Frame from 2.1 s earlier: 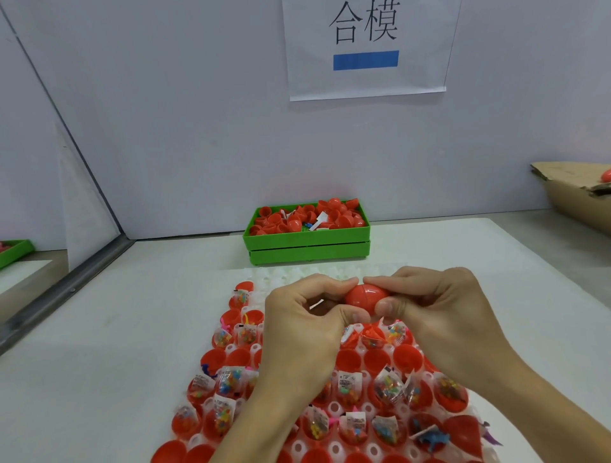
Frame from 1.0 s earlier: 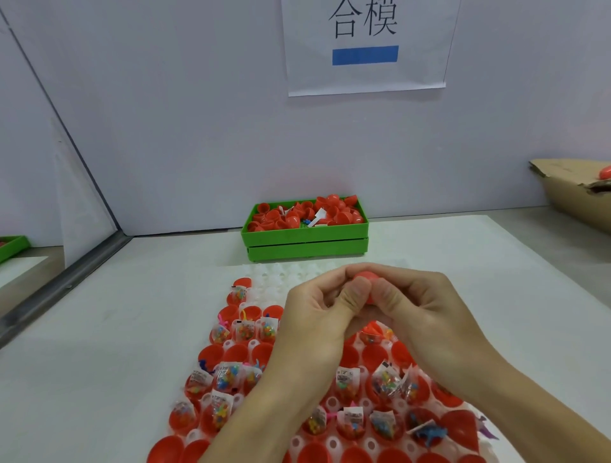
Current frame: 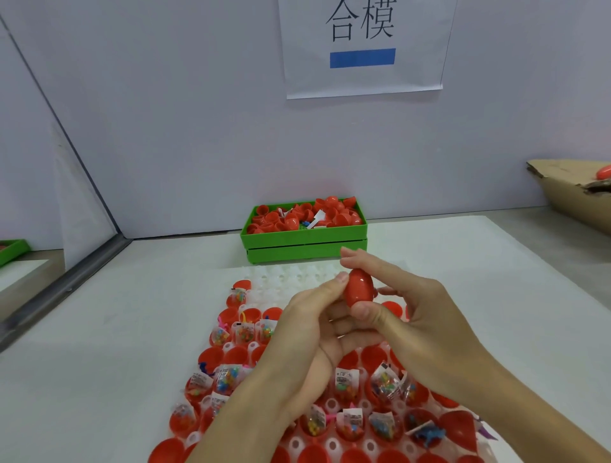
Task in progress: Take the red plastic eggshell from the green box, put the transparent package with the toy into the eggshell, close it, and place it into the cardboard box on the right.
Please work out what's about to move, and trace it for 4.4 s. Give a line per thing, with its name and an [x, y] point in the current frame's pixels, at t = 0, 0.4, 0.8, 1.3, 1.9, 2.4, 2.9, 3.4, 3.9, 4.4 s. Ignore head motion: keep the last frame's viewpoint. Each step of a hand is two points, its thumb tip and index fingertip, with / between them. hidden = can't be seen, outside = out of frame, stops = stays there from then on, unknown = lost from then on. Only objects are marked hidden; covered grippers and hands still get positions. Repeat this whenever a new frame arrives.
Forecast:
red plastic egg: [359, 287] [327, 274] [328, 266] [315, 267] [348, 284] [365, 278] [361, 276] [358, 277] [345, 280] [359, 278]
left hand: [351, 274]/[379, 289] [352, 271]/[327, 266] [314, 257]/[341, 262] [308, 264]/[346, 264] [367, 293]/[350, 266] [371, 288]/[363, 265] [371, 287]/[365, 253] [376, 300]/[360, 255] [369, 293]/[356, 260] [384, 308]/[357, 243]
right hand: [350, 305]/[339, 260] [368, 287]/[358, 237] [374, 276]/[363, 241] [377, 272]/[360, 245] [368, 280]/[357, 264] [372, 281]/[371, 265] [374, 284]/[365, 253] [365, 283]/[356, 261] [356, 282]/[356, 274] [362, 282]/[358, 274]

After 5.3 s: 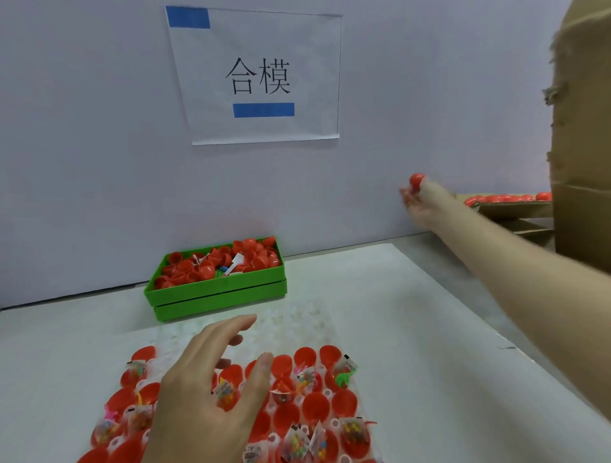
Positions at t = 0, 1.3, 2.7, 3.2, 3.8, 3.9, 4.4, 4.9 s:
hinged red plastic eggshell: [140, 361] hidden [138, 349] [203, 338] [277, 372] [277, 370] [278, 372] [282, 375]
transparent toy package: [136, 370] hidden [137, 356] [200, 335] [273, 367] [273, 365] [270, 371] [274, 371]
left hand: [276, 367]/[267, 325] [130, 338]/[116, 381] [91, 353]/[102, 354] [208, 348]/[166, 307] [290, 385]/[281, 368] [291, 383]/[282, 365] [296, 381]/[281, 358] [300, 386]/[282, 364]
right hand: [416, 182]/[411, 183] [265, 322]/[255, 332] [175, 321]/[133, 337] [227, 318]/[204, 323] [298, 367]/[272, 359] [298, 364]/[275, 356] [288, 391]/[272, 364] [290, 388]/[274, 365]

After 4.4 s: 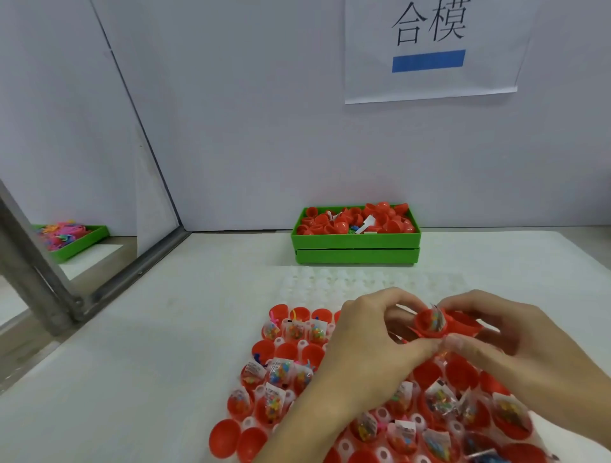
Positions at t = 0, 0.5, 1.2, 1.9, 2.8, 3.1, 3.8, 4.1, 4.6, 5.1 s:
hinged red plastic eggshell: [444, 324] [452, 326] [456, 324] [456, 322] [456, 321] [456, 322] [460, 318] [460, 320] [464, 323] [461, 325]
transparent toy package: [435, 320] [443, 320] [443, 315] [442, 315] [438, 316] [432, 313] [448, 308] [448, 309] [451, 313] [447, 321]
left hand: [454, 340]/[435, 314] [462, 345]/[442, 319] [451, 320]/[448, 303] [439, 313]/[451, 295] [460, 330]/[455, 297] [440, 310]/[449, 297] [443, 319]/[451, 318] [445, 326]/[454, 324] [448, 328]/[449, 320] [438, 331]/[464, 300]
right hand: [448, 345]/[431, 316] [454, 342]/[434, 317] [450, 337]/[436, 315] [451, 336]/[437, 314] [446, 335]/[436, 313] [447, 337]/[437, 314] [453, 328]/[441, 312] [442, 328]/[439, 315] [446, 335]/[440, 314] [443, 338]/[435, 314]

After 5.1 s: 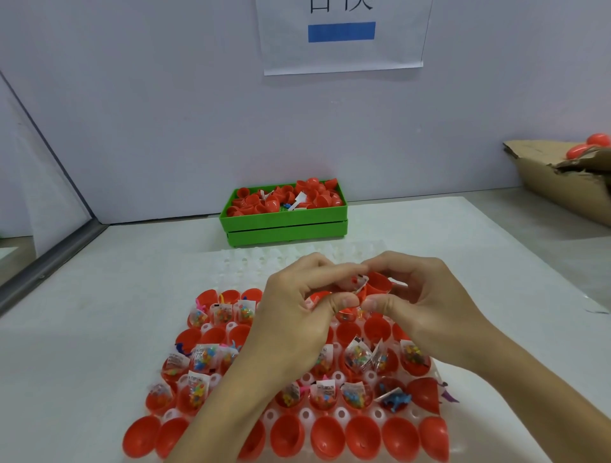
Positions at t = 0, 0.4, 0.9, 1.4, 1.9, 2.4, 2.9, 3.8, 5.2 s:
hinged red plastic eggshell: [370, 284] [374, 279] [366, 272] [362, 281] [363, 277] [360, 277] [359, 272] [361, 273] [356, 289]
left hand: [351, 293]/[370, 261] [363, 288]/[369, 272] [363, 288]/[355, 254] [361, 298]/[358, 269] [350, 282]/[364, 271] [352, 281]/[362, 270] [357, 289]/[357, 255] [366, 290]/[364, 253] [345, 298]/[361, 275]
right hand: [357, 299]/[349, 277] [361, 296]/[354, 275] [362, 295]/[360, 253] [377, 285]/[361, 265] [366, 291]/[354, 263] [364, 291]/[358, 261] [366, 288]/[360, 257] [373, 289]/[366, 263] [359, 294]/[357, 280]

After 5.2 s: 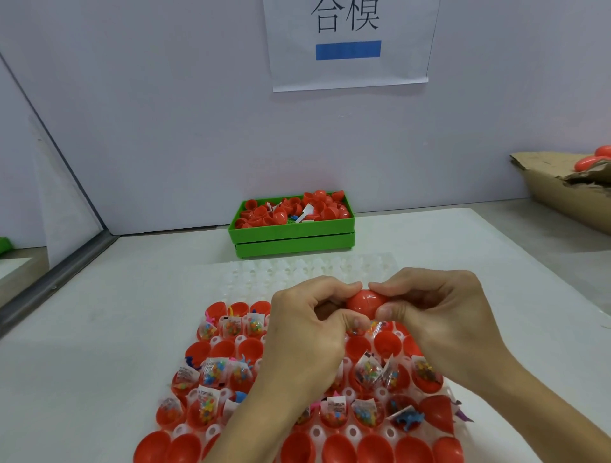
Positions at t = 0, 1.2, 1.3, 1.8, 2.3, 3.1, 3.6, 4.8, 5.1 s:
hinged red plastic eggshell: [366, 304] [360, 293] [363, 294] [366, 291] [367, 287] [363, 281] [366, 281] [376, 300] [379, 299]
transparent toy package: hidden hidden hidden hidden hidden [357, 282] [363, 281] [372, 292] [376, 290]
left hand: [355, 312]/[371, 290] [376, 302]/[364, 271] [384, 316]/[367, 268] [382, 315]/[381, 274] [386, 318]/[367, 256] [371, 298]/[364, 265] [366, 297]/[368, 274] [378, 311]/[374, 278] [378, 308]/[371, 274]
right hand: [369, 308]/[368, 295] [351, 305]/[348, 272] [357, 304]/[351, 272] [362, 297]/[347, 282] [367, 301]/[351, 251] [376, 293]/[370, 266] [380, 287]/[373, 266] [379, 287]/[374, 287] [394, 280]/[378, 269]

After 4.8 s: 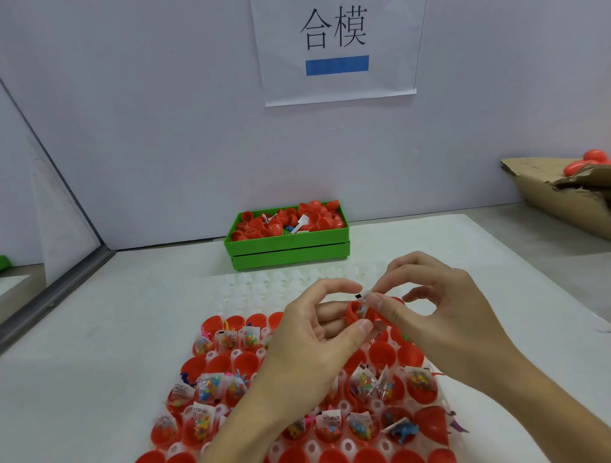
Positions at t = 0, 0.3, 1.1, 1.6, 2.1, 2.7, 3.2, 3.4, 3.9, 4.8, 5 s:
hinged red plastic eggshell: [368, 311] [370, 311] [373, 306] [370, 304] [371, 310] [369, 296] [370, 299] [369, 300] [369, 300] [365, 302] [364, 303]
transparent toy package: [364, 304] [368, 301] [364, 305] [365, 300] [364, 304] [357, 293] [363, 301] [361, 301] hidden hidden hidden
left hand: [370, 322]/[365, 289] [369, 320]/[363, 286] [373, 319]/[367, 288] [368, 311]/[357, 285] [381, 325]/[367, 310] [369, 310]/[360, 304] [361, 309]/[368, 304] [362, 307]/[360, 286] [366, 311]/[369, 300] [361, 304]/[374, 295] [359, 305]/[358, 285]
right hand: [369, 299]/[365, 299] [383, 292]/[368, 281] [369, 308]/[364, 300] [372, 304]/[371, 303] [368, 300]/[366, 306] [386, 314]/[372, 278] [378, 318]/[367, 284] [378, 319]/[367, 285] [377, 321]/[367, 283] [375, 315]/[365, 289] [373, 317]/[364, 289]

